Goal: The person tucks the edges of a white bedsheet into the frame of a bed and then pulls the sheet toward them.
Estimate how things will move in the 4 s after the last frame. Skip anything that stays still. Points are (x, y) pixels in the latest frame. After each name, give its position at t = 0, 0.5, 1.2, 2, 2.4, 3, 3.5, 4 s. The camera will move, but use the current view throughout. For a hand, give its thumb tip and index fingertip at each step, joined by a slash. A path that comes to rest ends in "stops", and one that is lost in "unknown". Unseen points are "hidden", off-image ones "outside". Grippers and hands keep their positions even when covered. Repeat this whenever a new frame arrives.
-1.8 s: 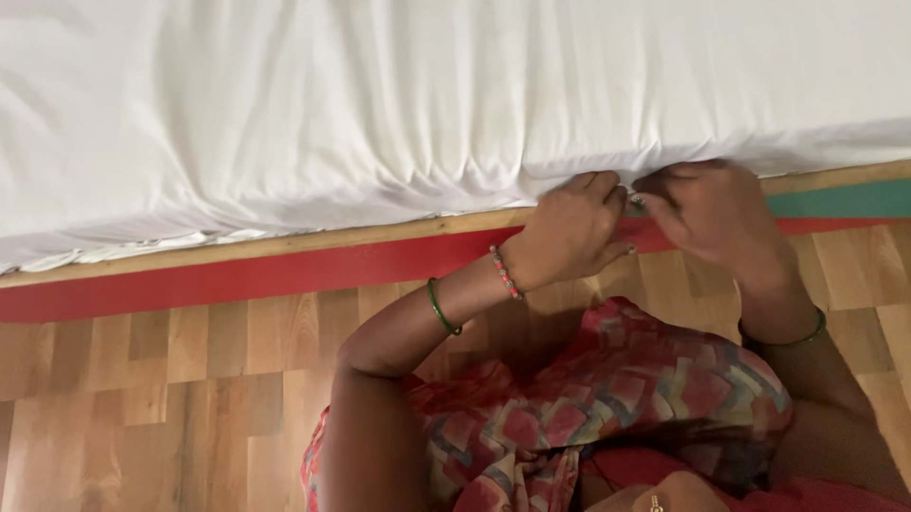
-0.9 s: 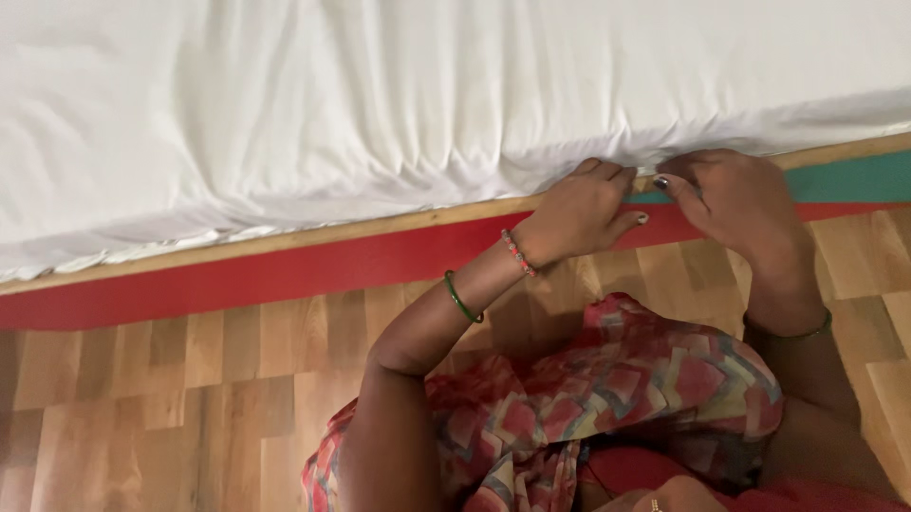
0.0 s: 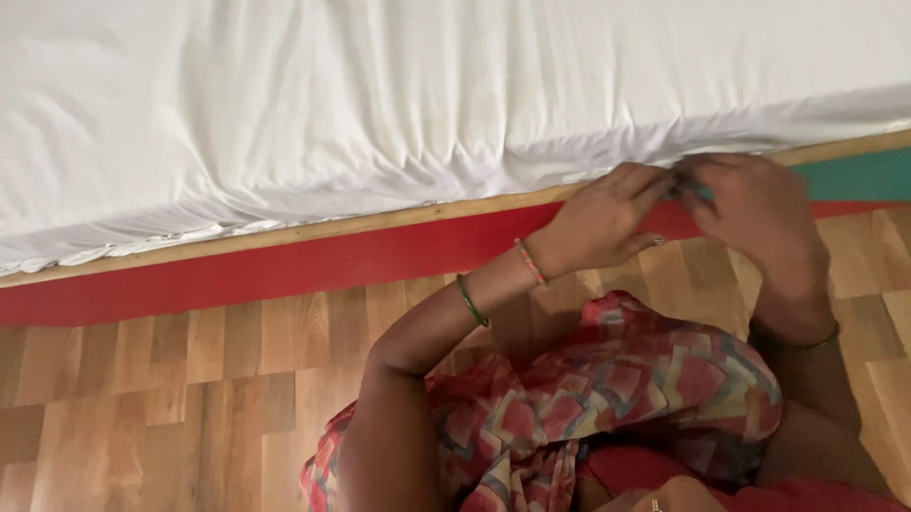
white bedsheet: (455, 100) (469, 105) (406, 114) (393, 126) (382, 128) (367, 137) (389, 131) (396, 126)
left hand: (652, 245)/(666, 176) (680, 238)/(684, 168) (563, 256)/(560, 185) (510, 242)/(503, 186) (440, 244)/(420, 212) (424, 240)/(415, 207) (372, 218)/(364, 210) (338, 204)/(339, 211)
right hand: (684, 189)/(684, 169) (699, 188)/(705, 171) (592, 212)/(585, 178) (521, 231)/(515, 189) (469, 258)/(453, 211) (440, 239)/(442, 215) (426, 239)/(435, 210) (412, 225)/(411, 205)

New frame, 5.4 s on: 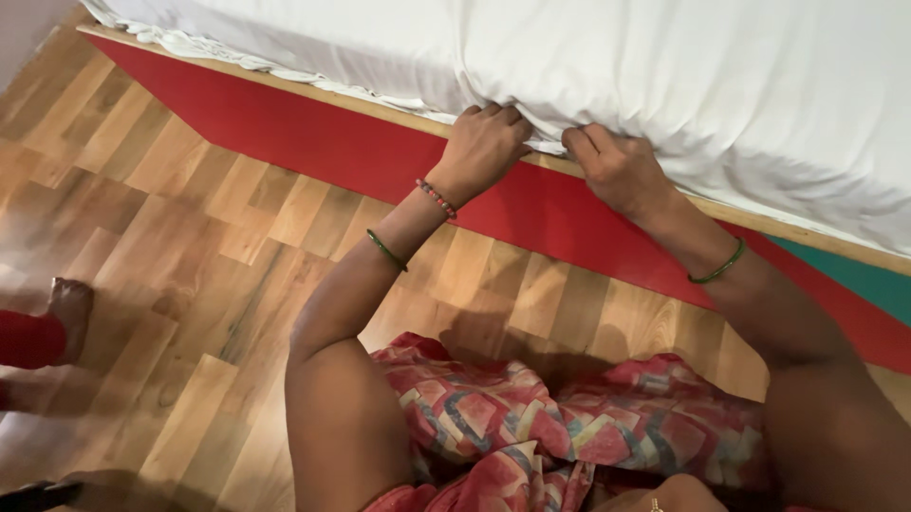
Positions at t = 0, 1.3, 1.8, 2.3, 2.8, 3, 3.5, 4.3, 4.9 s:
white bedsheet: (612, 82) (609, 81) (593, 88) (606, 79) (584, 51) (585, 4) (588, 23) outside hidden
left hand: (525, 150)/(520, 134) (534, 97)/(545, 58) (558, 106)/(570, 59) (491, 89)/(518, 58) (550, 62)/(552, 46) (555, 59)/(546, 54) (522, 174)/(504, 158) (673, 288)/(645, 219) unknown
right hand: (578, 144)/(571, 139) (603, 135)/(597, 100) (641, 75)/(651, 36) (670, 66)/(644, 53) (590, 163)/(600, 120) (567, 179)/(568, 146) (552, 220)/(528, 183) (738, 338)/(707, 256) unknown

